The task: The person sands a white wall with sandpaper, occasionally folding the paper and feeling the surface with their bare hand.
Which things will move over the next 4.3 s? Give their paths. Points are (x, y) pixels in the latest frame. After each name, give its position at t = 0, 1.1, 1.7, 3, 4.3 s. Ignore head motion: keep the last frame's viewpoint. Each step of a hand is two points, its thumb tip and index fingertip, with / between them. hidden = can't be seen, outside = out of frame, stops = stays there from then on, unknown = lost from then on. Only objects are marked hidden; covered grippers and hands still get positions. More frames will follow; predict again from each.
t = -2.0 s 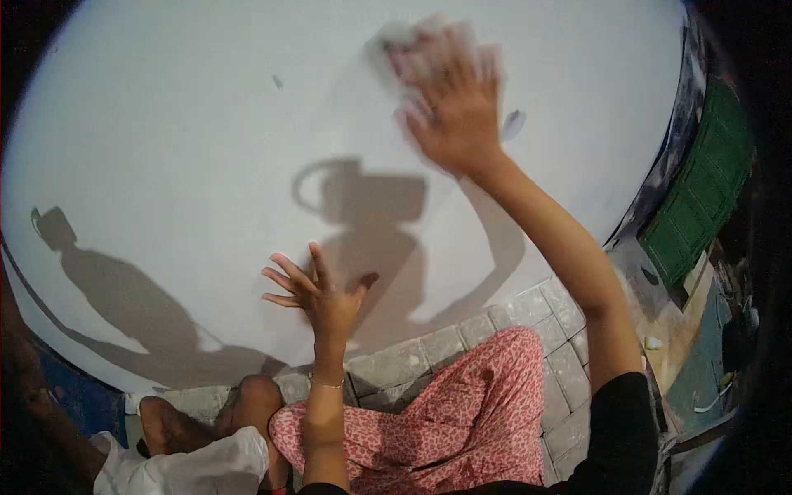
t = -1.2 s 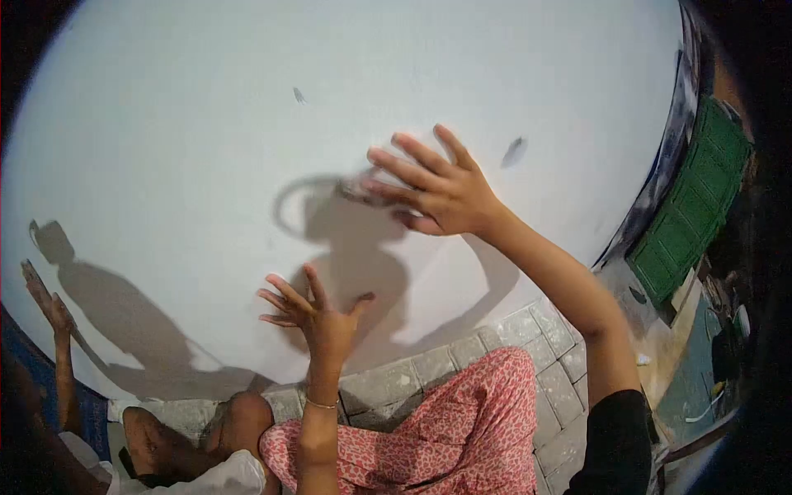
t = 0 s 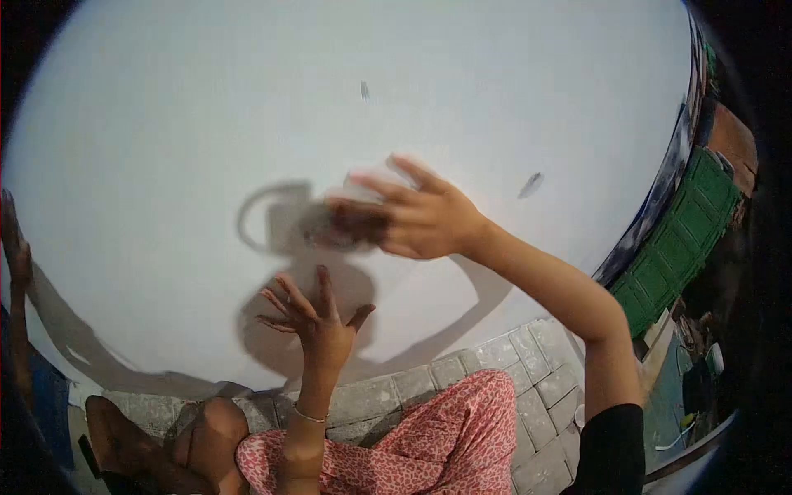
folded gray-brown sandpaper: (337, 226) (530, 174) (424, 222) (336, 73) (285, 66)
right hand: (383, 237)/(358, 224) (526, 190)/(525, 160) (447, 233)/(433, 220) (431, 262)/(439, 227) (434, 264)/(442, 230)

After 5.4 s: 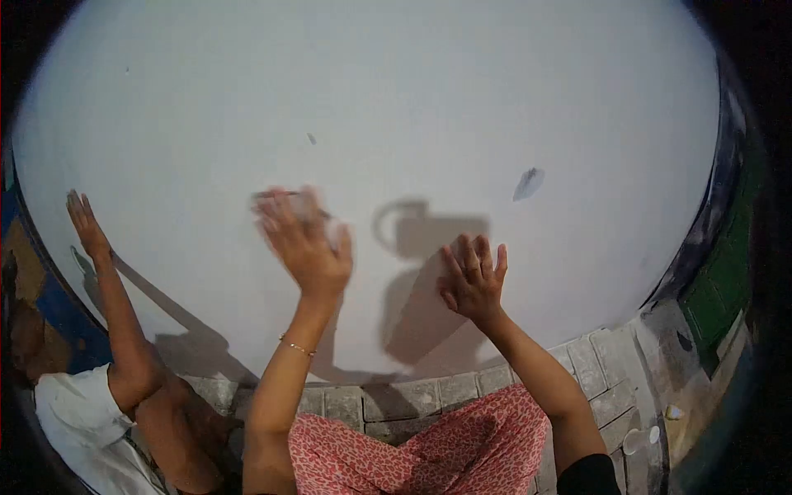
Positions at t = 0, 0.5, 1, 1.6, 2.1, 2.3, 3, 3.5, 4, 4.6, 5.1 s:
folded gray-brown sandpaper: (288, 212) (403, 156) (387, 146) (224, 157) (311, 154) (235, 147) (239, 143) (249, 171) (387, 346) (394, 357) (394, 364)
left hand: (343, 222)/(310, 186) (427, 207)/(442, 161) (409, 204)/(427, 158) (282, 152)/(228, 126) (368, 192)/(350, 142) (312, 149)/(262, 109) (297, 153)/(266, 113) (275, 194)/(271, 179) (366, 323)/(374, 328) (384, 345)/(376, 318) (380, 349)/(369, 313)
right hand: (440, 278)/(442, 248) (439, 278)/(441, 247) (440, 278)/(440, 248) (438, 278)/(440, 246) (442, 278)/(442, 246) (441, 278)/(442, 246) (443, 276)/(446, 246) (442, 279)/(448, 247) (418, 329)/(409, 306) (402, 352)/(409, 338) (414, 351)/(416, 347)

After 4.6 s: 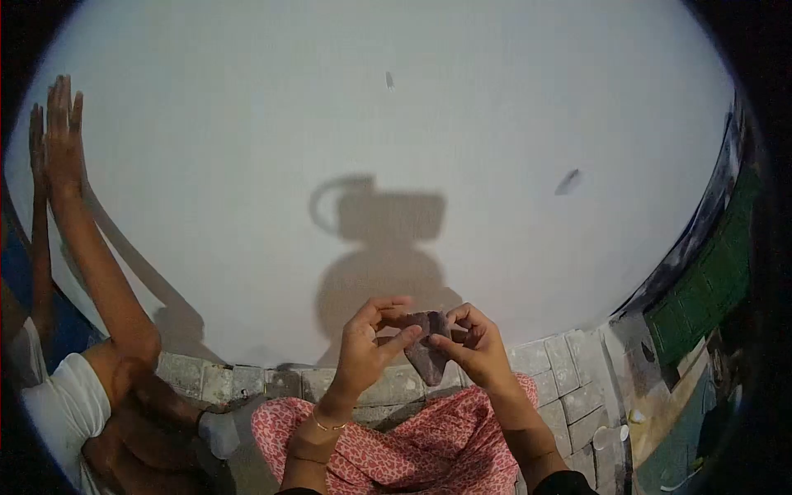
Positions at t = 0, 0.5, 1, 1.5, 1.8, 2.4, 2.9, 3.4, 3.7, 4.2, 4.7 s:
folded gray-brown sandpaper: (427, 343) (428, 350) (431, 350) (438, 356) (451, 351) (454, 326) (444, 210) (543, 125) (599, 125) (459, 160) (491, 30)
left hand: (419, 329)/(409, 300) (414, 334)/(402, 293) (413, 336)/(400, 296) (421, 341)/(419, 317) (431, 343)/(423, 331) (428, 335)/(416, 324) (394, 297)/(359, 260) (395, 301)/(360, 259) (394, 301)/(358, 261) (393, 298)/(358, 258) (392, 280)/(349, 234)
right hand: (436, 337)/(442, 322) (450, 336)/(451, 332) (455, 340)/(458, 335) (458, 345)/(462, 342) (445, 354)/(456, 346) (447, 328)/(438, 322) (420, 245)/(416, 208) (504, 159)/(521, 117) (548, 136)/(577, 102) (466, 201)/(444, 166) (452, 79)/(456, 27)

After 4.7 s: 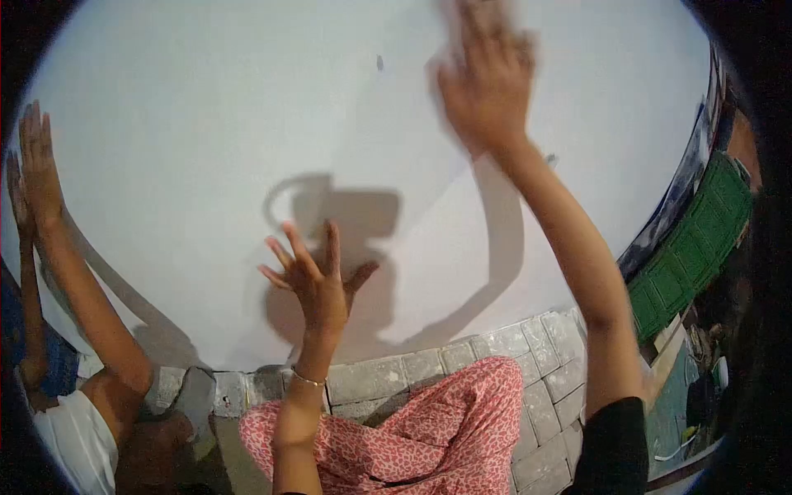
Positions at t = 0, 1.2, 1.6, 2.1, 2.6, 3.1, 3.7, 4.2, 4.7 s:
folded gray-brown sandpaper: (480, 17) (433, 57) (395, 243) (396, 285) (384, 276) (393, 92) (390, 70) (489, 80) outside
right hand: (438, 62)/(447, 12) (412, 114)/(395, 70) (411, 242)/(405, 217) (411, 277)/(399, 261) (445, 288)/(392, 274) (416, 349)/(404, 347) (396, 352)/(389, 354) stops

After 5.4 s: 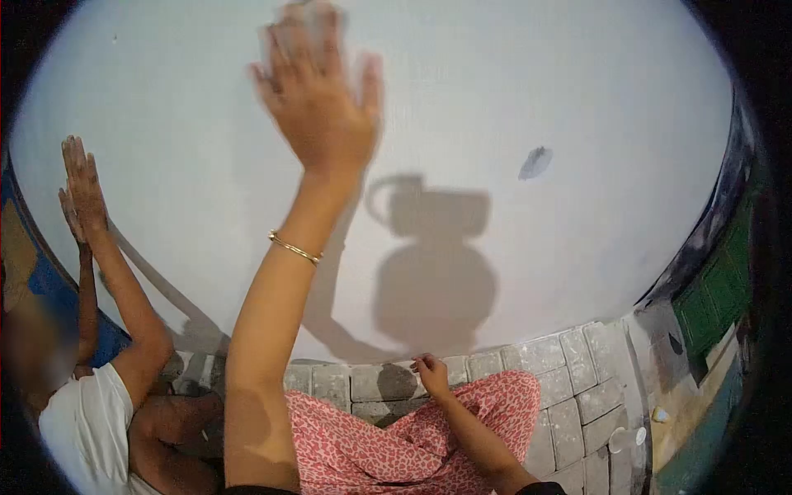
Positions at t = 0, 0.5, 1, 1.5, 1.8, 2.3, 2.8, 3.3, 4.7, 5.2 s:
folded gray-brown sandpaper: (308, 27) (457, 118) (317, 46) (396, 84) (357, 93) (294, 119) (340, 188) (206, 193) (238, 22) (333, 119)
left hand: (392, 70)/(366, 17) (466, 184)/(488, 129) (390, 92)/(353, 31) (403, 125)/(386, 60) (394, 153)/(378, 89) (341, 153)/(310, 103) (358, 216)/(344, 173) (254, 191)/(206, 178) (340, 54)/outside (368, 170)/(357, 113)

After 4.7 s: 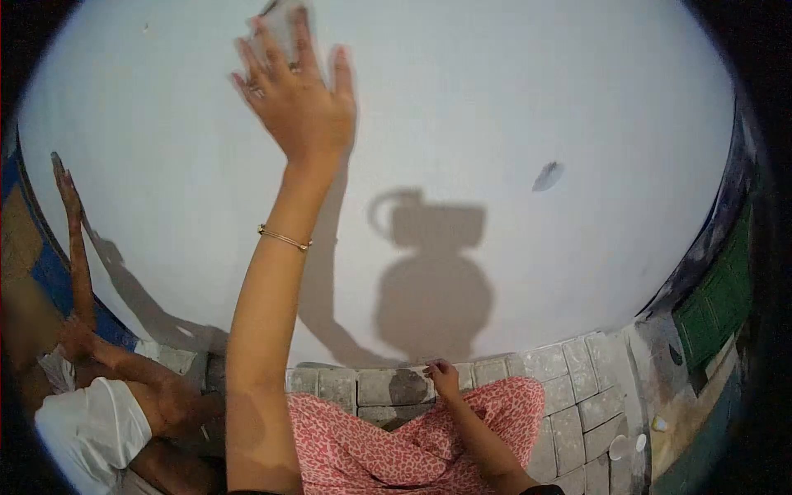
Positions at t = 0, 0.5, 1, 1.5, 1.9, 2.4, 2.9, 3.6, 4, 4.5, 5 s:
folded gray-brown sandpaper: (282, 27) (366, 130) (267, 152) (299, 186) (320, 223) (299, 266) (301, 303) stops
left hand: (377, 68)/(352, 12) (396, 179)/(390, 125) (342, 171)/(294, 135) (355, 207)/(317, 174) (361, 246)/(331, 217) (319, 281)/(299, 257) (334, 311)/(305, 293) (338, 314)/(308, 295) (337, 315)/(306, 295) (335, 316)/(307, 296) (315, 313)/(309, 300)
right hand: (431, 362)/(427, 363) (430, 364)/(426, 363) (430, 363)/(426, 364) (429, 363)/(425, 364) (429, 364)/(425, 364) (483, 303)/(504, 275) (519, 209)/(558, 175) (519, 212)/(558, 178) (520, 204)/(559, 171) (508, 223)/(550, 188) (501, 235)/(539, 196)

